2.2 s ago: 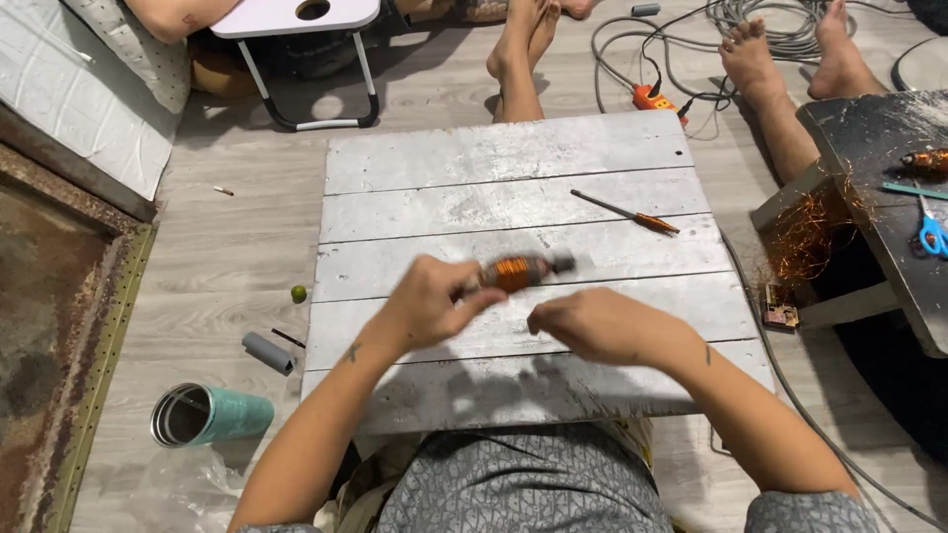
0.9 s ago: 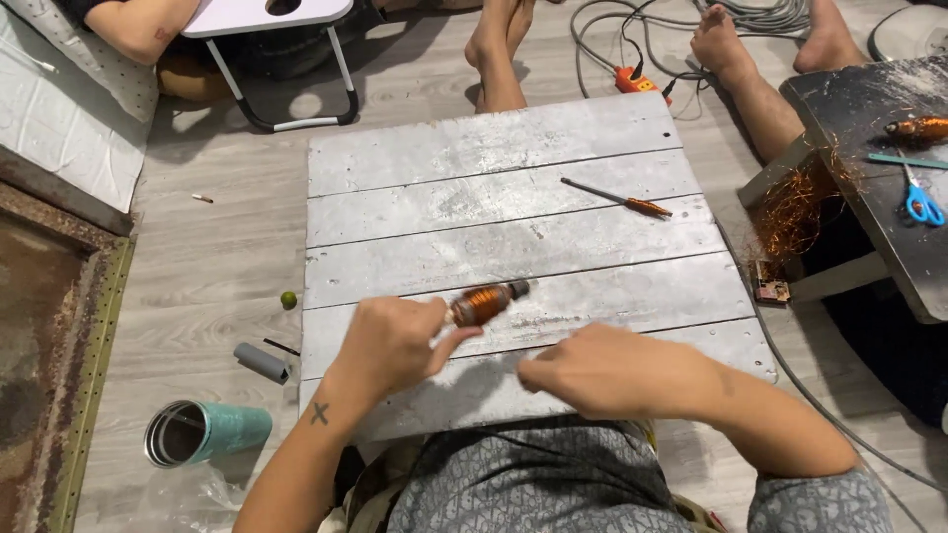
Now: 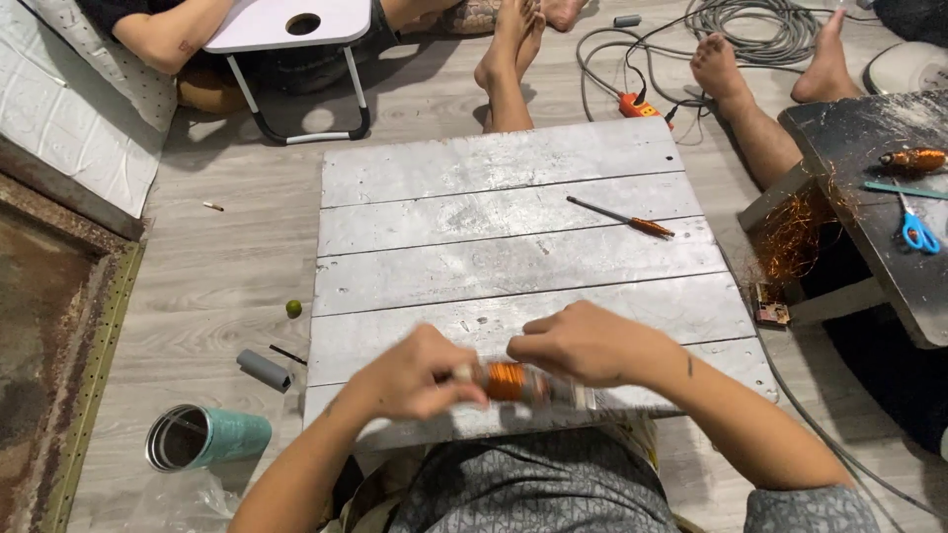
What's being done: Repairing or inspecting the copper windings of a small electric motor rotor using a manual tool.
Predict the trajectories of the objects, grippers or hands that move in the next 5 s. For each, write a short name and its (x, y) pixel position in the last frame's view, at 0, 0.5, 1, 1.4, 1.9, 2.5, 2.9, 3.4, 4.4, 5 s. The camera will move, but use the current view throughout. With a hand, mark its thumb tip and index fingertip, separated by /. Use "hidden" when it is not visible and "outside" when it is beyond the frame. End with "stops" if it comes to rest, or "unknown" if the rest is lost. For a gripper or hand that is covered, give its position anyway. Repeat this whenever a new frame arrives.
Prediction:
copper-wound motor rotor: (508, 382) (519, 379) (500, 339) (454, 244) (486, 239) (521, 316) (477, 247) (499, 243) (510, 297) (532, 323)
left hand: (493, 394)/(460, 398) (502, 388)/(454, 381) (483, 354)/(437, 351) (454, 263)/(409, 281) (473, 254)/(429, 282) (510, 329)/(463, 324) (474, 263)/(438, 276) (498, 264)/(456, 278) (499, 302)/(460, 314) (521, 328)/(485, 340)
right hand: (529, 351)/(525, 358) (549, 306)/(528, 308) (531, 277)/(519, 283) (517, 304)/(498, 307) (494, 299)/(485, 296) (536, 272)/(530, 276) (515, 289)/(503, 291) (522, 299)/(519, 306) (542, 249)/(528, 258) (541, 260)/(526, 267)

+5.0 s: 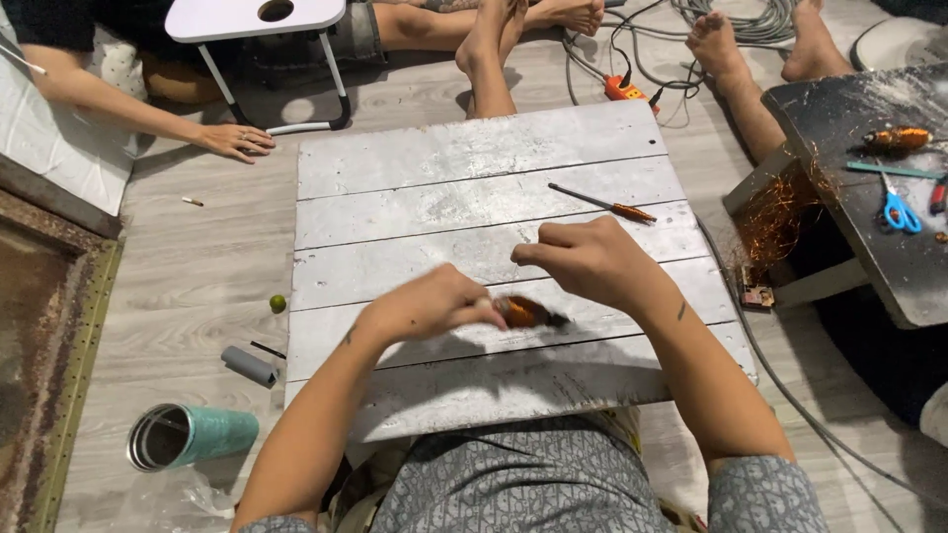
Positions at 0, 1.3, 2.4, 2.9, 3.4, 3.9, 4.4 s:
copper-wound motor rotor: (520, 312) (486, 400) (488, 301) (493, 295) (518, 233) (498, 225) (501, 258)
left hand: (508, 318)/(473, 330) (451, 420)/(411, 418) (482, 319)/(441, 324) (484, 312)/(441, 326) (514, 250)/(462, 280) (500, 238)/(456, 275) (508, 272)/(458, 291)
right hand: (527, 248)/(512, 255) (500, 345)/(488, 349) (523, 282)/(512, 286) (527, 251)/(524, 262) (520, 257)/(525, 276) (517, 244)/(512, 249) (511, 248)/(513, 249)

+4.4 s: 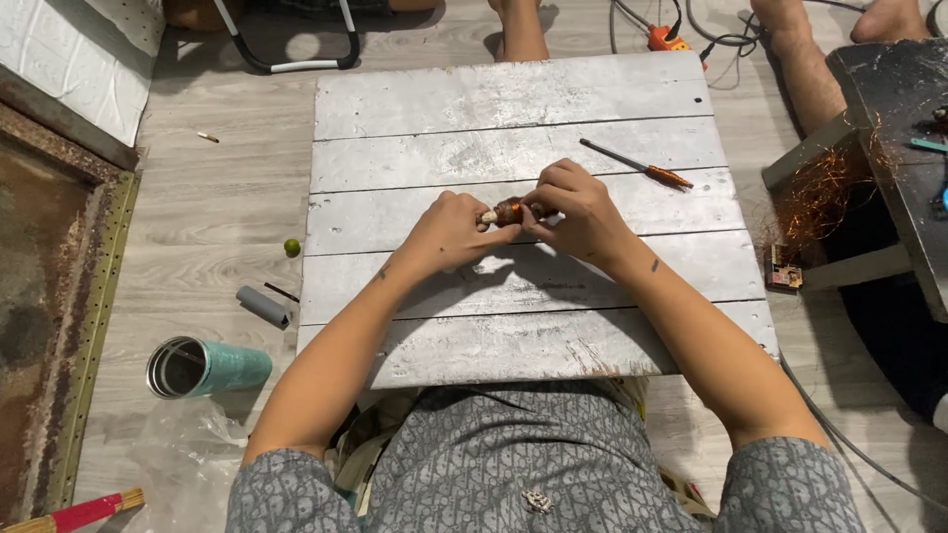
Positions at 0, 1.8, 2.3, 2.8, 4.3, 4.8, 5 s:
copper-wound motor rotor: (514, 213) (526, 232) (524, 224) (533, 208) (535, 175) (521, 183) (507, 161)
left hand: (521, 229)/(468, 247) (257, 407)/(255, 406) unknown
right hand: (525, 203)/(527, 205) (510, 251)/(505, 220) (507, 244)/(503, 213) (513, 224)/(507, 207) (544, 186)/(537, 163) (539, 184)/(529, 153) (529, 186)/(532, 133)

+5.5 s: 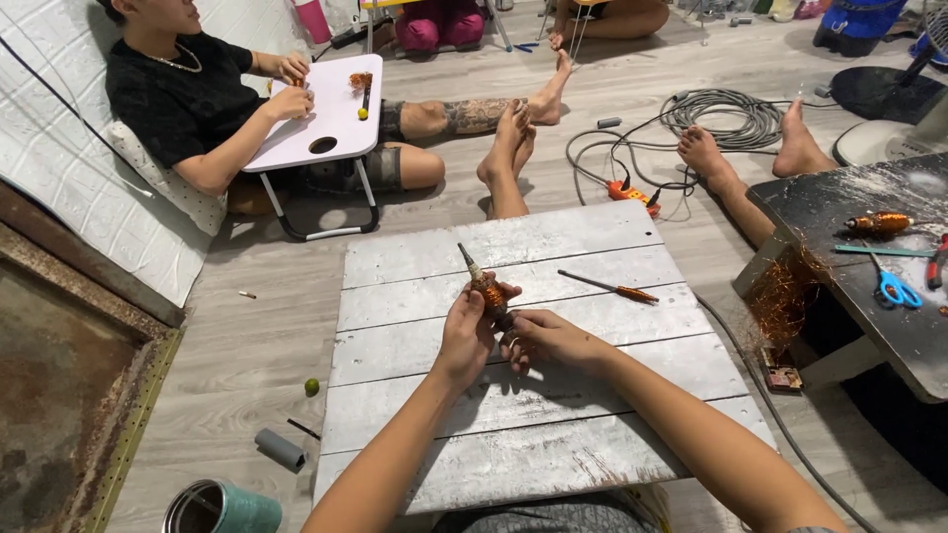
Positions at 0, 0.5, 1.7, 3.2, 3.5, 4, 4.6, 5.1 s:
copper-wound motor rotor: (492, 298) (498, 304) (484, 318) stops
left hand: (474, 290)/(493, 273) (497, 299)/(501, 286) (488, 299)/(495, 303) (488, 302)/(494, 305) (488, 302)/(496, 306) (501, 310)/(506, 311) (518, 314)/(514, 312) (509, 306)/(506, 310)
right hand: (514, 319)/(497, 332) (517, 324)/(509, 331) (503, 334)/(509, 359) (503, 355)/(496, 346) (501, 352)/(498, 360) (496, 359)/(500, 368) (494, 358)/(504, 368) (490, 353)/(496, 349)

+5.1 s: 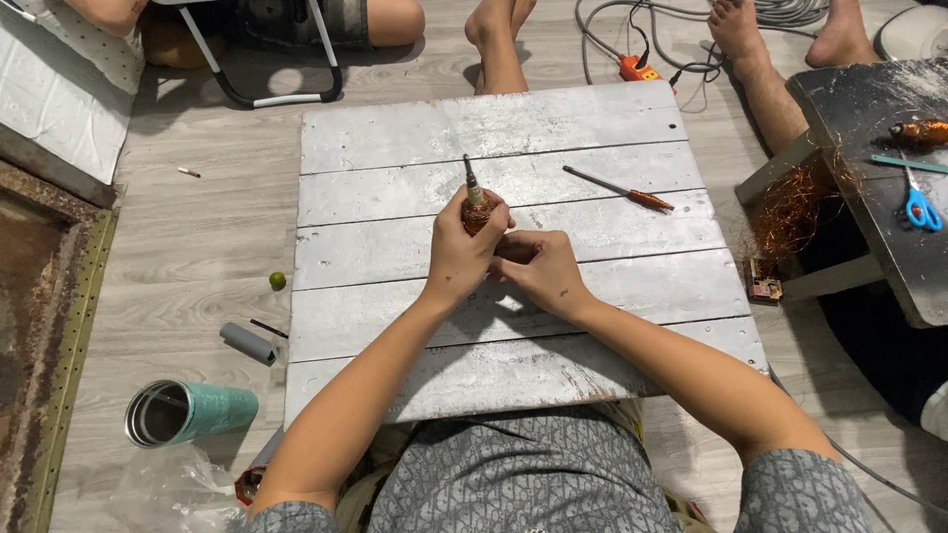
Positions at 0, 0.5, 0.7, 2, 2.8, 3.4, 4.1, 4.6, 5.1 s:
copper-wound motor rotor: (478, 219) (469, 216) (471, 221) (484, 216) (477, 210) (469, 223) (471, 211) (525, 245) (512, 249)
left hand: (508, 204)/(503, 210) (506, 206)/(499, 212) (512, 220)/(500, 224) (509, 211)/(507, 222) (505, 198)/(504, 218) (509, 213)/(500, 231) (484, 190)/(483, 216) (522, 240)/(509, 240) (498, 252)/(486, 238)
right hand: (480, 259)/(488, 254) (483, 264)/(490, 251) (492, 256)/(486, 255) (491, 258)/(496, 285) (489, 249)/(500, 262) (487, 260)/(473, 271) (481, 245)/(483, 238) (853, 285)/(839, 268) (661, 409)/(669, 411)

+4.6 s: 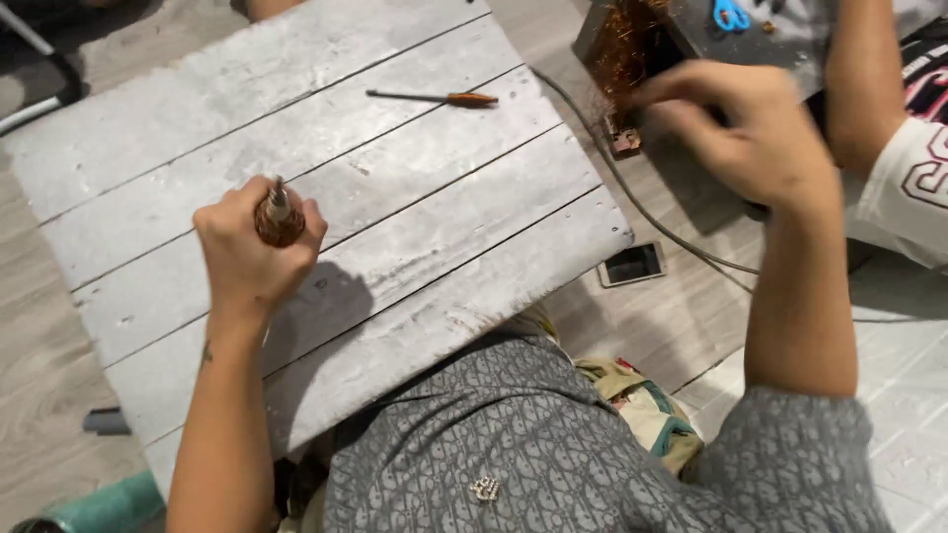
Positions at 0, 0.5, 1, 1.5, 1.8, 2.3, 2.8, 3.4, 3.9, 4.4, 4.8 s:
copper-wound motor rotor: (279, 219) (305, 216) (299, 214) (293, 221) (193, 329) (193, 329) (193, 329) (193, 329) (250, 320) (269, 316) (265, 317)
thin copper wire strand: hidden hidden hidden hidden hidden (480, 227) (445, 254) hidden hidden hidden hidden
left hand: (310, 202)/(293, 209) (315, 218)/(285, 211) (342, 224)/(286, 214) (366, 251)/(296, 205) (410, 242)/(369, 160) (353, 236)/(352, 251) (406, 248)/(384, 261) (323, 358)/(312, 270) (298, 343)/(316, 271) (314, 324)/(307, 270) (300, 333)/(301, 285)
right hand: (656, 123)/(640, 108) (563, 294)/(571, 292) (707, 251)/(704, 244) (714, 238)/(686, 210) (624, 250)/(592, 242) (637, 241)/(615, 238) (542, 300)/(573, 168) (423, 284)/(414, 289) (435, 281)/(431, 286) (433, 287)/(425, 290) (441, 328)/(410, 256)

